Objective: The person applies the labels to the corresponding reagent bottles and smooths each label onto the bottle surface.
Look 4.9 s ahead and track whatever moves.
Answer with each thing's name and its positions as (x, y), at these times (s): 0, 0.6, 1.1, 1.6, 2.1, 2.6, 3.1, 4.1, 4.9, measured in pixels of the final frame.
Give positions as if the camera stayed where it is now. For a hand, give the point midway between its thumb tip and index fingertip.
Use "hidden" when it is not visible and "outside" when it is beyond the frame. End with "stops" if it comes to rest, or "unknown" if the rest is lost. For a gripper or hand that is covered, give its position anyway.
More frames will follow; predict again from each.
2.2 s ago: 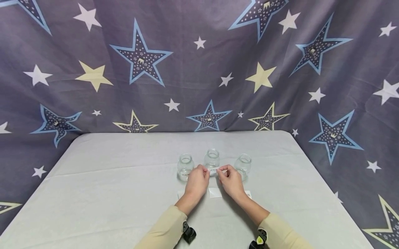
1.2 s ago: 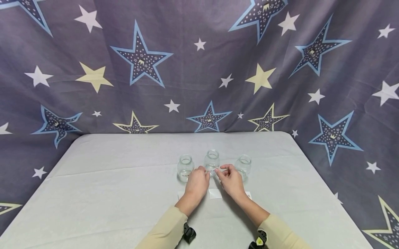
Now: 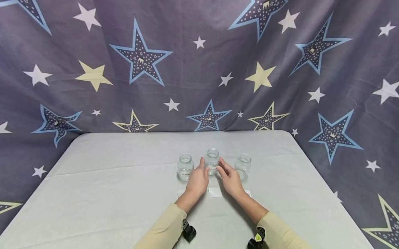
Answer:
left hand: (201, 162) (202, 165) (202, 163) (201, 163) (204, 169) (215, 179) (229, 190) (234, 193) (233, 193)
right hand: (214, 162) (214, 164) (215, 163) (215, 163) (215, 169) (223, 179) (237, 187) (240, 194) (240, 194)

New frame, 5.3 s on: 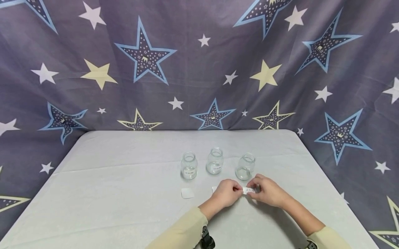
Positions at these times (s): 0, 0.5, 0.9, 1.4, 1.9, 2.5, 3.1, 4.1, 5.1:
white printed adhesive label: (248, 191) (246, 186) (243, 184) (242, 185) (242, 185) (243, 185) (245, 184) (249, 179) (254, 177)
white label backing paper: (247, 192) (245, 186) (242, 185) (242, 186) (242, 186) (242, 187) (244, 186) stops
right hand: (244, 191) (242, 185) (241, 186) (239, 186) (239, 185) (240, 185) (244, 182) (251, 177) (257, 175)

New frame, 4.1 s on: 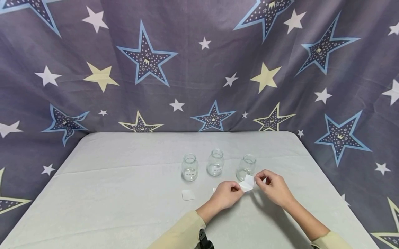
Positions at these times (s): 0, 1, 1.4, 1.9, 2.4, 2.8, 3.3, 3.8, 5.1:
white label backing paper: (246, 187) (248, 187) (249, 195) stops
left hand: (237, 192) (238, 193) (239, 199) (237, 201) (237, 201) (237, 199) (238, 186) (240, 179) (235, 179)
right hand: (251, 178) (257, 176) (257, 177) (256, 179) (253, 180) (253, 179) (250, 179) (246, 179) (240, 187)

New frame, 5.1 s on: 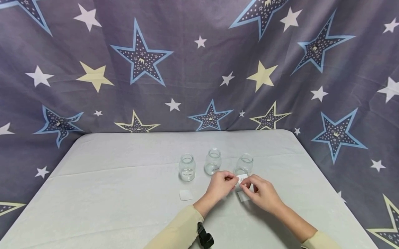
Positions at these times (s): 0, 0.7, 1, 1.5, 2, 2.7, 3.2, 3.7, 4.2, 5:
left hand: (233, 179) (235, 178) (237, 178) (236, 177) (236, 174) (236, 175) (233, 171) stops
right hand: (238, 186) (245, 178) (246, 177) (247, 176) (247, 175) (247, 175) (247, 171) stops

